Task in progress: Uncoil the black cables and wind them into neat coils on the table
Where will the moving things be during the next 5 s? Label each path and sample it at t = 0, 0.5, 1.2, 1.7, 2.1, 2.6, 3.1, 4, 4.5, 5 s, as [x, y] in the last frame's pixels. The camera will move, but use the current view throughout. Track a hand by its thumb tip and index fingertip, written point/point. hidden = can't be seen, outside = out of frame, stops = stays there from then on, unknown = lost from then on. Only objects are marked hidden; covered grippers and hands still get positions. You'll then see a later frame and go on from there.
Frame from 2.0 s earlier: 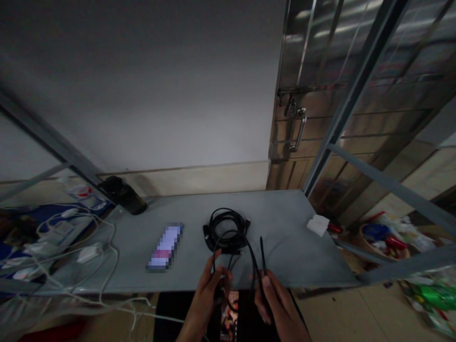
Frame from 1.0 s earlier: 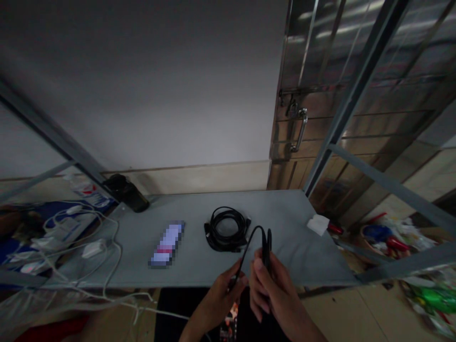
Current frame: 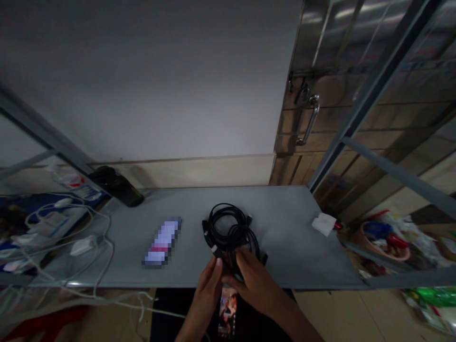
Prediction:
black cable: [241, 249] [240, 253] [229, 231] [226, 229] [232, 232] [236, 236] [238, 239] [273, 234] stops
left hand: [221, 262]/[225, 259] [225, 257]/[231, 257] [215, 235]/[216, 234] [211, 227]/[206, 220] [216, 228]/[205, 216] [221, 234]/[219, 216] [225, 235]/[222, 217] [233, 237]/[234, 224] [204, 249]/[202, 240] [201, 249]/[201, 242]
right hand: [224, 278]/[227, 255] [242, 285]/[238, 279] [247, 247]/[237, 247] [233, 245]/[230, 236] [228, 258]/[233, 240] [229, 264]/[234, 248] [231, 267]/[237, 255] [285, 255]/[285, 237] [300, 258]/[311, 244] [300, 257]/[312, 245]

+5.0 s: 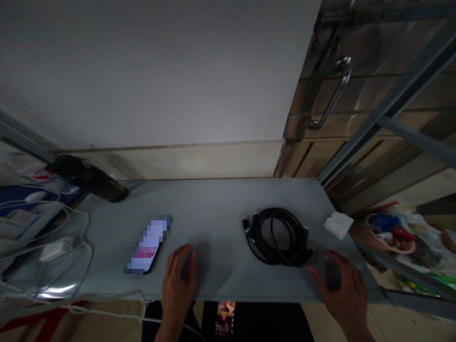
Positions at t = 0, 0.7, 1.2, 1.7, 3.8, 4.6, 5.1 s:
black cable: [278, 236] [276, 235] [278, 228] [279, 220] [368, 293] [329, 316] [306, 341]
left hand: [193, 256]/[193, 248] [192, 257]/[191, 249] [192, 258]/[192, 250] [192, 259]/[192, 251] [310, 340]/[305, 296] [110, 339]/outside [41, 314]/[69, 312]
right hand: [310, 266]/[326, 253] [274, 259]/[264, 242] [278, 248]/[270, 238] [274, 238]/[273, 231] unknown

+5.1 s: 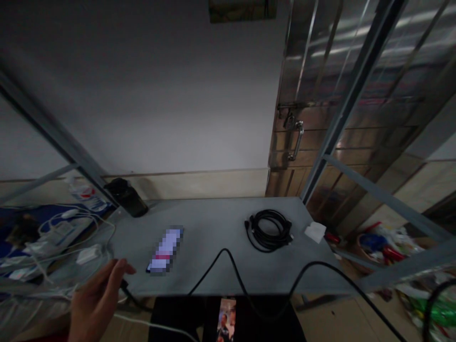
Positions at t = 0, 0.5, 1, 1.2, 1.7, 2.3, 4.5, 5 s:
black cable: [285, 302] [245, 257] [229, 271] [229, 271] [233, 254] [225, 249] [224, 238] [224, 238]
left hand: [128, 260]/[130, 273] [209, 265]/[213, 270] [217, 279]/[219, 283] [218, 267]/[217, 281] [214, 242]/[217, 242] [216, 239]/[217, 231] unknown

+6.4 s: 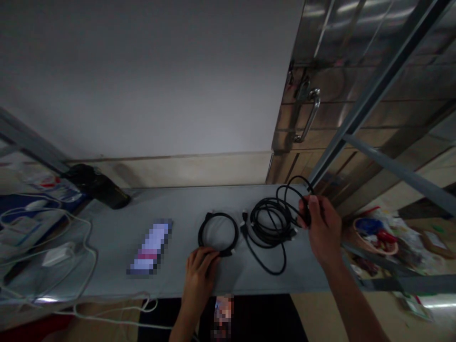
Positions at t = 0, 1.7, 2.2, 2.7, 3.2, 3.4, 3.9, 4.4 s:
black cable: [286, 217] [269, 260] [268, 268] [266, 279] [207, 284] [206, 282] [217, 259] [220, 234]
left hand: [217, 259]/[220, 253] [137, 282]/[130, 263] unknown

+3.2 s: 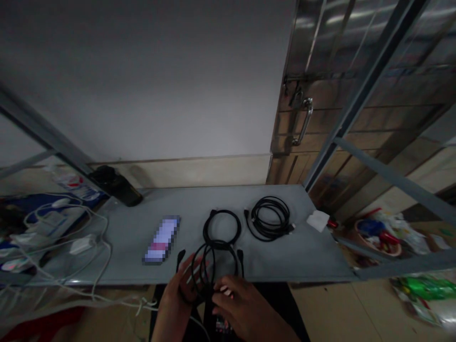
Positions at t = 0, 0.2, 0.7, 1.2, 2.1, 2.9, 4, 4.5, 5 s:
black cable: [212, 270] [211, 268] [221, 247] [223, 228] [221, 230] [222, 229] [217, 225] stops
black cable: [271, 217] [271, 217] [271, 217] [271, 217] [271, 217] [270, 217] [270, 218] [270, 218] [290, 197]
left hand: [186, 263]/[191, 254] [190, 263]/[198, 257] [204, 233]/[221, 236] [214, 222]/[214, 227] [210, 225]/[202, 216] [236, 252]/[228, 235] [221, 234]/[221, 228] stops
right hand: [212, 314]/[212, 305] [211, 313]/[211, 303] [215, 288]/[219, 268] [229, 247]/[232, 242] [228, 251]/[231, 230] [261, 238]/[264, 225] [264, 233]/[263, 227] [269, 228]/[266, 228] [308, 192]/[302, 195]

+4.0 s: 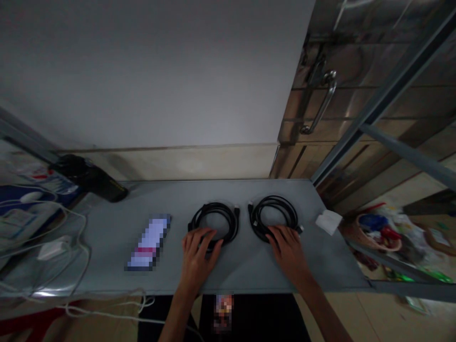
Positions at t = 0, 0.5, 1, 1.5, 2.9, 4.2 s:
black cable: [274, 219] [275, 219] [306, 200] [290, 240] [285, 248] [394, 265]
left hand: [218, 240]/[217, 233] [216, 240]/[216, 234] [216, 241]/[216, 236] [258, 266]/[255, 235] [242, 263]/[238, 242] [315, 239]/[300, 252]
right hand: [268, 237]/[267, 229] [274, 232]/[270, 230] [339, 199]/[323, 200] [310, 247]/[296, 239] [355, 290]/[337, 275] unknown

